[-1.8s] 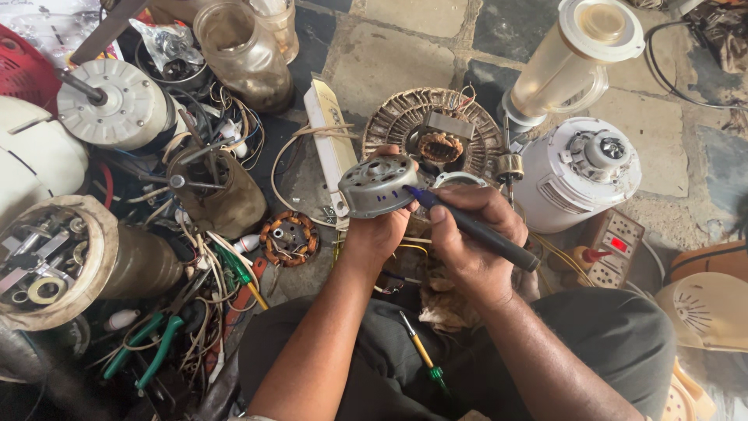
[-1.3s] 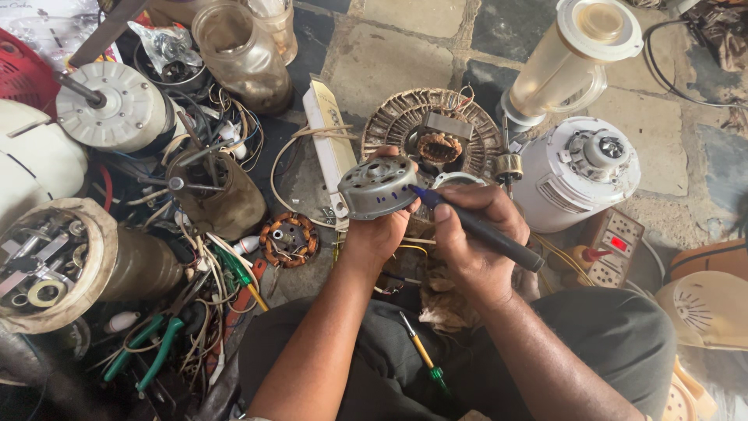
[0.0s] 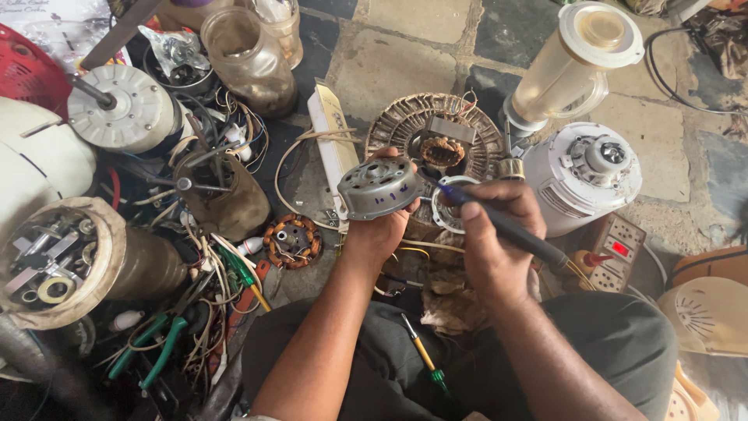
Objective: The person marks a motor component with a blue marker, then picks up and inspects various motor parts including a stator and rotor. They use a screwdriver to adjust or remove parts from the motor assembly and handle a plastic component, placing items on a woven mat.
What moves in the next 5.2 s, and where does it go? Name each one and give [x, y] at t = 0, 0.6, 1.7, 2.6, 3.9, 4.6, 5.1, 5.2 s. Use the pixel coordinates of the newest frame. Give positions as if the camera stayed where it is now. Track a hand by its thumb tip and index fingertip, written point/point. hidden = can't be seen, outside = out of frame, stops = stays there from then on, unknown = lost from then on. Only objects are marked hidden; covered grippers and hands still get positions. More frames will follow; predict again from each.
perforated metal motor end cover: [380, 187] [383, 190] [387, 193] [388, 193] [374, 173] [351, 173] [351, 177] [358, 178]
blue marker pen: [504, 225] [492, 218] [483, 216] [490, 212] [642, 257] [589, 247] [584, 251] [581, 250]
left hand: [377, 175]/[389, 152] [385, 186]/[393, 156] [388, 182]/[400, 157] [389, 184]/[400, 158] [383, 170]/[385, 158] [363, 168]/[358, 160] [367, 169]/[367, 159] [372, 169]/[371, 154]
right hand: [468, 203]/[477, 193] [448, 215]/[456, 202] [438, 216]/[444, 200] [448, 207]/[452, 197] [616, 237]/[627, 231] [567, 232]/[577, 226] [563, 239]/[576, 229] [555, 236]/[563, 222]

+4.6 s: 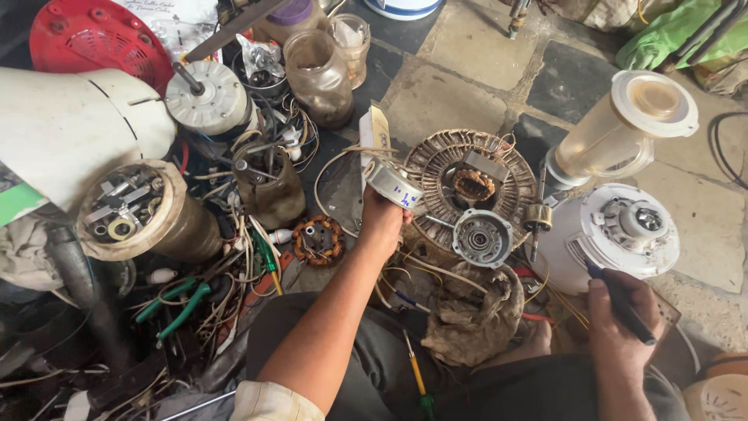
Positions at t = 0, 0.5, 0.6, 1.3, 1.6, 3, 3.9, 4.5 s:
perforated metal motor end cover: [393, 184] [391, 185] [397, 188] [412, 197] [413, 198] [401, 189] [404, 186] [400, 183]
blue marker pen: [619, 303] [611, 304] [607, 300] [468, 263] [467, 261] [680, 335] [651, 316] [653, 316]
left hand: [404, 182]/[401, 174] [407, 181]/[409, 173] [411, 182]/[414, 169] [426, 203]/[429, 178] [426, 201]/[431, 177] [423, 187]/[425, 174] [421, 178]/[414, 165] [417, 177]/[417, 167]
right hand: [597, 283]/[610, 279] [590, 288]/[607, 280] [580, 280]/[592, 269] [439, 241]/[457, 235] [440, 241]/[456, 233] [655, 314]/[680, 315] [629, 294]/[641, 292] [630, 292]/[642, 291]

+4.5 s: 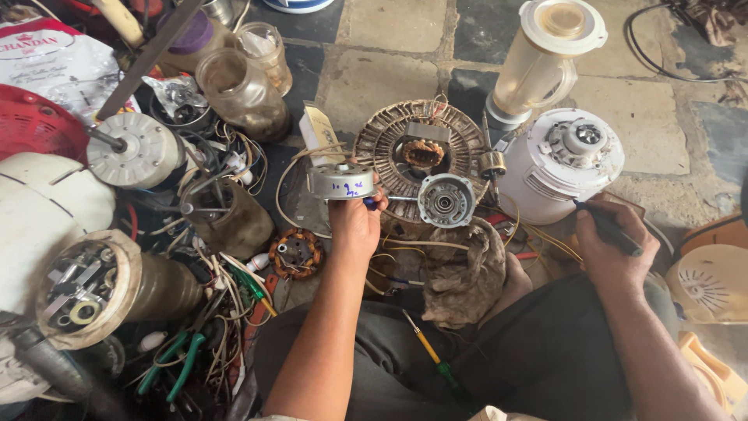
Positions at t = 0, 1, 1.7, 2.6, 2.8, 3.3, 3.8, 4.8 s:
perforated metal motor end cover: [342, 182] [350, 185] [364, 164] [368, 167] stops
metal motor end cover with bearing: [445, 200] [445, 200] [445, 200] [445, 200] [445, 200] [445, 199] [455, 206] [427, 202]
blue marker pen: [608, 228] [599, 225] [573, 231] [579, 231] [574, 228] [577, 228] [579, 228] [487, 226]
blue marker cap: [370, 203] hidden hidden hidden hidden hidden hidden [414, 231]
left hand: [357, 171]/[355, 161] [368, 178]/[365, 168] [354, 169]/[350, 158] [346, 166]/[322, 161] [457, 216]/[425, 166] [448, 230]/[421, 168] [431, 186]/[432, 190] [391, 191]/[419, 193]
right hand: [583, 214]/[593, 209] [576, 212]/[585, 208] [551, 221]/[558, 204] [558, 218]/[566, 203] [554, 217]/[561, 201] [556, 217]/[563, 200] [559, 217]/[566, 201] [457, 211]/[465, 190]

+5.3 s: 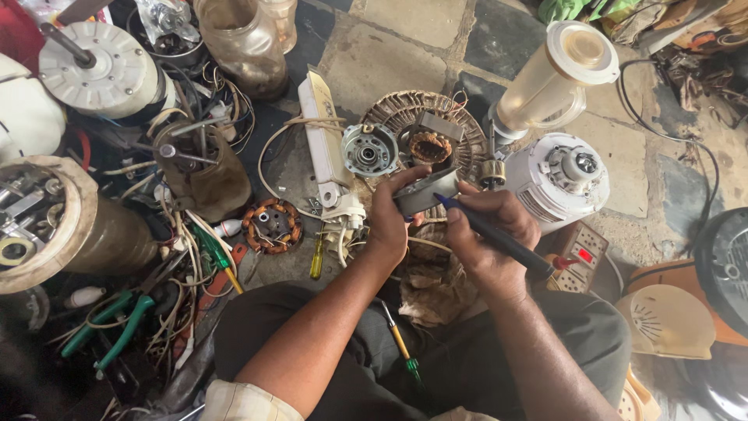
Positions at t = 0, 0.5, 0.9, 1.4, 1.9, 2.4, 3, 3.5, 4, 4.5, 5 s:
blue marker pen: [493, 235] [489, 234] [489, 232] [488, 231] [490, 231] [497, 234] [497, 233] [510, 230] [503, 224] [498, 224] [516, 221]
right hand: [454, 212]/[467, 205] [453, 209]/[464, 201] [454, 207]/[464, 199] [453, 205]/[463, 198] [454, 205]/[465, 197] [460, 207]/[471, 201] [459, 206]/[470, 200] [472, 205]/[480, 200] [464, 204]/[471, 196] [457, 204]/[468, 195] [475, 200]/[482, 195]

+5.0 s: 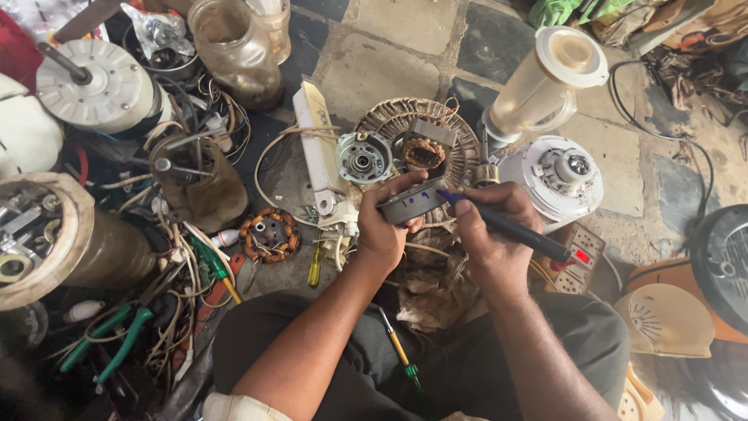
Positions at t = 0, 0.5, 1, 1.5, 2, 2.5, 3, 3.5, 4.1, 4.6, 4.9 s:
blue marker pen: [505, 226] [499, 221] [499, 224] [500, 222] [504, 223] [494, 229] [490, 225] [492, 224] [500, 227] stops
right hand: [464, 206]/[470, 201] [458, 203]/[466, 200] [458, 205]/[465, 202] [460, 199]/[469, 197] [465, 202]/[471, 200] [453, 217]/[459, 212] [446, 216]/[452, 209] [451, 211]/[456, 207] [460, 212]/[467, 209] [463, 203]/[470, 204] [461, 208]/[467, 209]

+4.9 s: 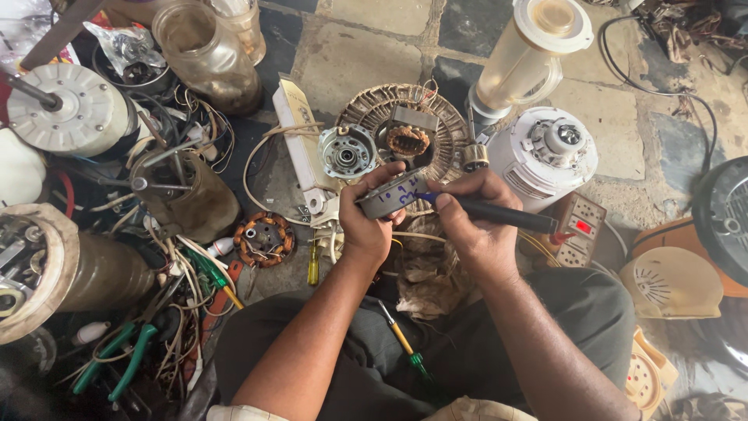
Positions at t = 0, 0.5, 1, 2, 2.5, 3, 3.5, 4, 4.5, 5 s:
metal motor end cover with bearing: [393, 194] [389, 191] [404, 196] [431, 191] stops
blue marker pen: [486, 210] [599, 234] [575, 232] [576, 228] [557, 234] [576, 243] [578, 245] [560, 248] [497, 288] [465, 272]
blue marker cap: hidden hidden hidden hidden [451, 250] [510, 254] [508, 242] [516, 251] [467, 287] hidden
left hand: [359, 181]/[396, 165] [351, 177]/[385, 169] [385, 181]/[390, 182] [409, 186]/[390, 185] [454, 254]/[444, 239] [513, 268]/[511, 236] [508, 242]/[495, 235] [512, 251]/[505, 247] [467, 277]/[460, 281] [460, 260]/[461, 251]
right hand: [443, 196]/[449, 196] [567, 215]/[572, 215] [548, 215]/[550, 213] [562, 213]/[560, 210] [551, 233]/[542, 230] [574, 238]/[564, 240] [579, 243]/[569, 236] [562, 256]/[550, 245] [502, 300]/[488, 281] [477, 276]/[465, 267]

